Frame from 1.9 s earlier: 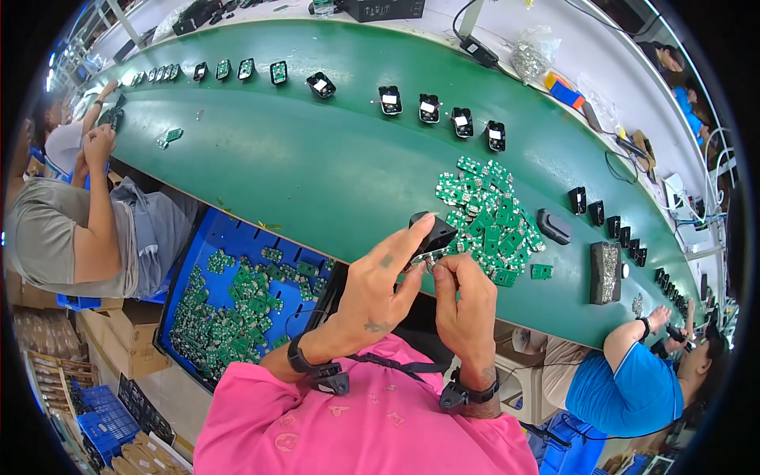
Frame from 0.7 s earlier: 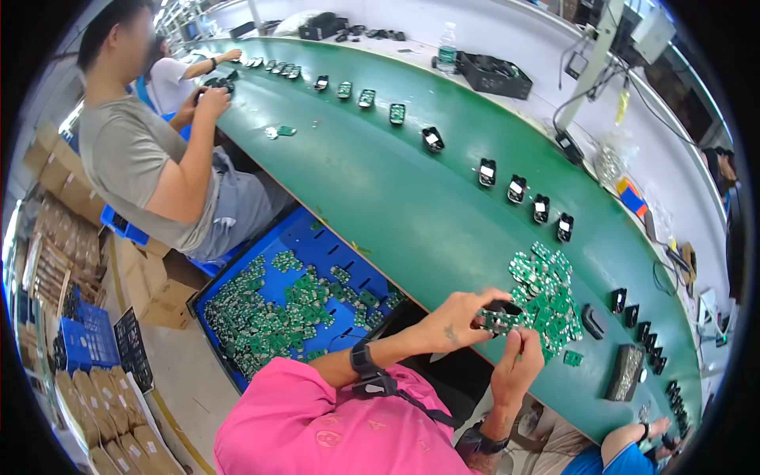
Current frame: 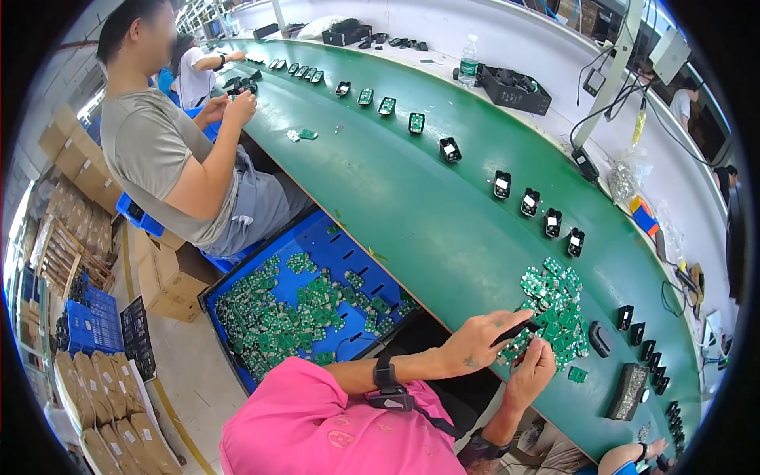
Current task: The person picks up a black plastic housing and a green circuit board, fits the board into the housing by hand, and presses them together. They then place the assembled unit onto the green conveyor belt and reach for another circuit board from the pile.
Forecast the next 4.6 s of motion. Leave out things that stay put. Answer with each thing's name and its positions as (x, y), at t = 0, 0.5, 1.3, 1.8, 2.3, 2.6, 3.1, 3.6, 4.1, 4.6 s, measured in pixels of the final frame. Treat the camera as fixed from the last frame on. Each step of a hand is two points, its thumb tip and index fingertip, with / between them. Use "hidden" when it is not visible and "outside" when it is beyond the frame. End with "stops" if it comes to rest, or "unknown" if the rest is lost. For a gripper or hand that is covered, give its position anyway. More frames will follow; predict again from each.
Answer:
black plastic housing: (515, 334) (524, 326) (518, 331) (515, 328) (501, 304) (504, 300) (505, 299) (515, 289) (513, 278) (461, 177)
green circuit board: (518, 347) (514, 345) (518, 331) (516, 328) (502, 303) (504, 299) (505, 297) (516, 289) (514, 276) (464, 176)
left hand: (511, 343)/(532, 309) (501, 336)/(533, 310) (509, 327)/(521, 303) (505, 326)/(517, 306) (496, 295)/(501, 288) (500, 291)/(501, 286) (504, 295)/(503, 285) (514, 283)/(519, 275) (505, 275)/(510, 261) (457, 194)/(464, 165)
right hand: (537, 341)/(524, 350) (523, 338)/(516, 344) (524, 331)/(530, 315) (522, 327)/(532, 310) (516, 301)/(502, 299) (520, 293)/(506, 291) (518, 295)/(513, 294) (526, 288)/(520, 281) (520, 277)/(520, 269) (468, 284)/(482, 275)

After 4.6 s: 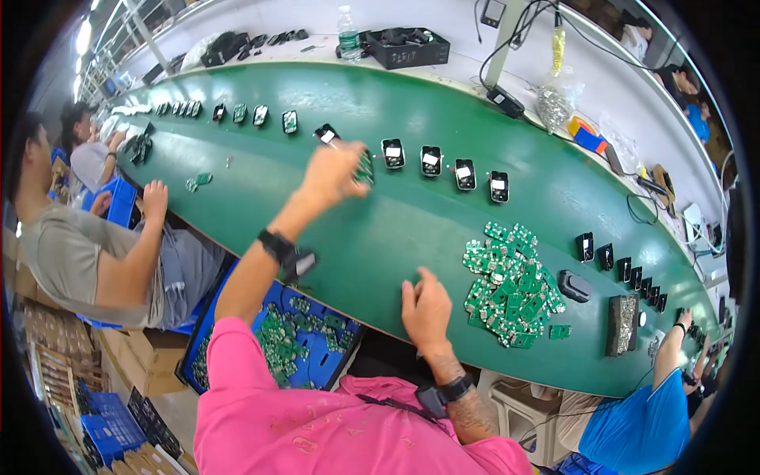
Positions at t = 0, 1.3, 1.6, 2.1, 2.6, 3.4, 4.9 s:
black plastic housing: (362, 169) (333, 135) stops
green circuit board: (365, 167) (333, 133) stops
black plastic housing: (393, 153) (393, 153) (393, 153) (393, 153) (393, 153) (393, 153) (435, 275)
green circuit board: hidden (474, 250) (406, 311) (394, 256) (392, 256) (396, 257) (425, 280)
left hand: (363, 189)/(361, 154) (393, 302)/(390, 267) (393, 310)/(399, 306) (361, 298)/(369, 294) (367, 280)/(374, 275) (373, 278)/(378, 274) (424, 288)/(429, 255)
right hand: (405, 282)/(417, 267) (465, 269)/(474, 249) (414, 307)/(416, 308) (405, 254)/(412, 267) (405, 254)/(411, 266) (405, 254)/(410, 263) (434, 284)/(438, 280)

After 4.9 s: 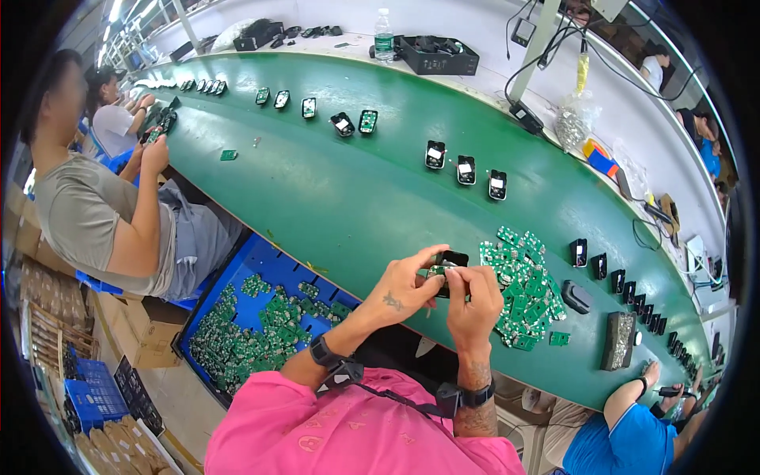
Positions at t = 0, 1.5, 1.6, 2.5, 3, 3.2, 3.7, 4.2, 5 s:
black plastic housing: (449, 268) (466, 272) (466, 272) (468, 270) (469, 272) (472, 267) (452, 291) (456, 293) (465, 300)
green circuit board: (441, 271) (457, 292) (457, 292) (461, 291) (470, 291) (479, 282) (442, 295) (450, 295) (457, 308)
left hand: (439, 278)/(446, 248) (450, 298)/(461, 248) (451, 298)/(461, 248) (452, 295)/(464, 243) (448, 298)/(470, 258) (453, 294)/(475, 258) (452, 317)/(461, 268) (461, 311)/(468, 270) (455, 308)/(480, 271)
right hand: (449, 275)/(454, 272) (470, 304)/(473, 302) (470, 304)/(472, 302) (467, 304)/(472, 300) (468, 305)/(470, 301) (468, 300)/(470, 296) (464, 308)/(466, 309) (464, 310)/(468, 307) (476, 310)/(470, 316)

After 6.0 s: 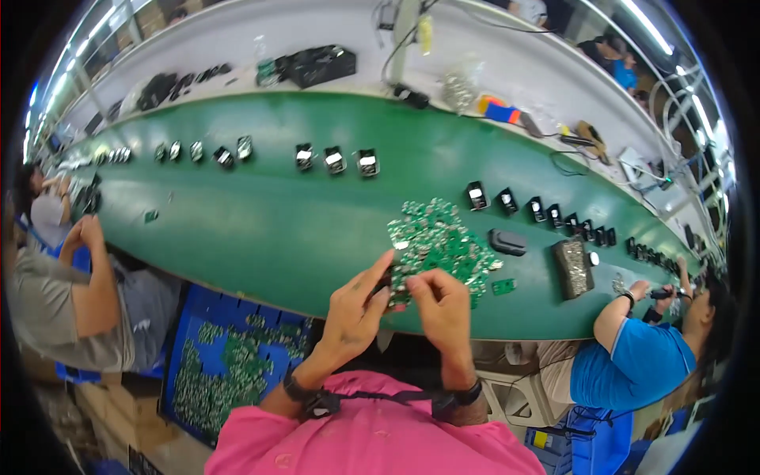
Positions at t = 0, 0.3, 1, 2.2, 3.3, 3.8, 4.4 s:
black plastic housing: (392, 283) (384, 274) (395, 273) (250, 154) stops
green circuit board: (401, 289) (388, 282) (394, 271) (250, 153) stops
black plastic housing: (304, 157) (304, 157) (304, 157) (295, 159) (340, 250) stops
green circuit board: hidden hidden hidden hidden (358, 289) (369, 251) (373, 248)
left hand: (374, 293)/(387, 254) (382, 294)/(387, 254) (387, 286)/(387, 255) (297, 164)/(285, 138) (366, 302)/(364, 272) (340, 291)/(336, 281) (336, 274)/(329, 263)
right hand: (409, 281)/(410, 288) (406, 279)/(410, 287) (404, 274)/(407, 254) (354, 296)/(360, 287) (361, 291)/(358, 277) (382, 247)/(379, 259) (391, 246)/(385, 256)

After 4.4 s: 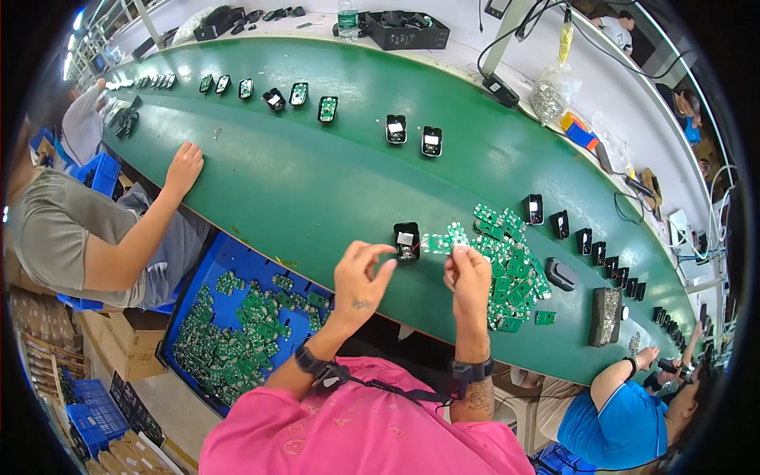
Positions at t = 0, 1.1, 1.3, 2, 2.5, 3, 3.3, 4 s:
black plastic housing: (407, 242) (407, 242) (411, 237) (417, 239) (423, 262) (420, 266) (420, 271) (421, 272)
green circuit board: (437, 243) (414, 246) (413, 244) (413, 242) (403, 264) (407, 266) (408, 271) (414, 274)
left hand: (393, 263)/(389, 248) (412, 248)/(405, 243) (411, 258)/(401, 228) (411, 248)/(412, 222) (410, 264)/(414, 237) (413, 272)/(415, 246) (413, 278)/(416, 250) (414, 278)/(412, 245)
right hand: (456, 247)/(447, 254) (431, 247)/(425, 257) (433, 245)/(425, 254) (427, 244)/(429, 240) (420, 254)/(424, 251) (417, 267)/(421, 259) (422, 267)/(424, 262) (426, 284)/(427, 283)

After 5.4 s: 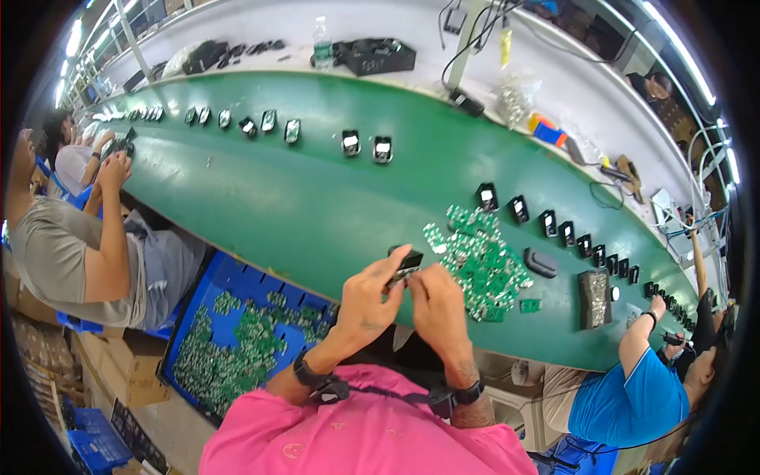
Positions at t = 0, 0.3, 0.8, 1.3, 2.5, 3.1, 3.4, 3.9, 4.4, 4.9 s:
black plastic housing: (405, 260) (400, 281) (403, 280) (415, 283) (417, 280) (414, 274) (402, 266) (384, 259) (305, 141) hidden
green circuit board: (405, 274) (398, 291) (405, 282) (416, 296) (417, 279) (413, 274) (403, 263) (385, 258) (306, 140) hidden
black plastic housing: (350, 142) (350, 142) (350, 142) (350, 142) (350, 142) (350, 142) (350, 142) (350, 142) (350, 142) (335, 133)
left hand: (397, 285)/(403, 248) (403, 302)/(398, 262) (406, 292)/(401, 256) (403, 296)/(414, 258) (406, 288)/(410, 258) (409, 273)/(413, 259) (392, 259)/(393, 258) (392, 270)/(388, 239) (309, 156)/(300, 127) (331, 165)/(322, 148)
right hand: (411, 284)/(414, 283) (415, 289)/(419, 292) (411, 288)/(411, 294) (425, 285)/(426, 295) (419, 278)/(425, 263) (422, 267)/(420, 258) (418, 249)/(411, 276) (397, 251)/(394, 250) (372, 271)/(379, 270) (410, 247)/(418, 248)

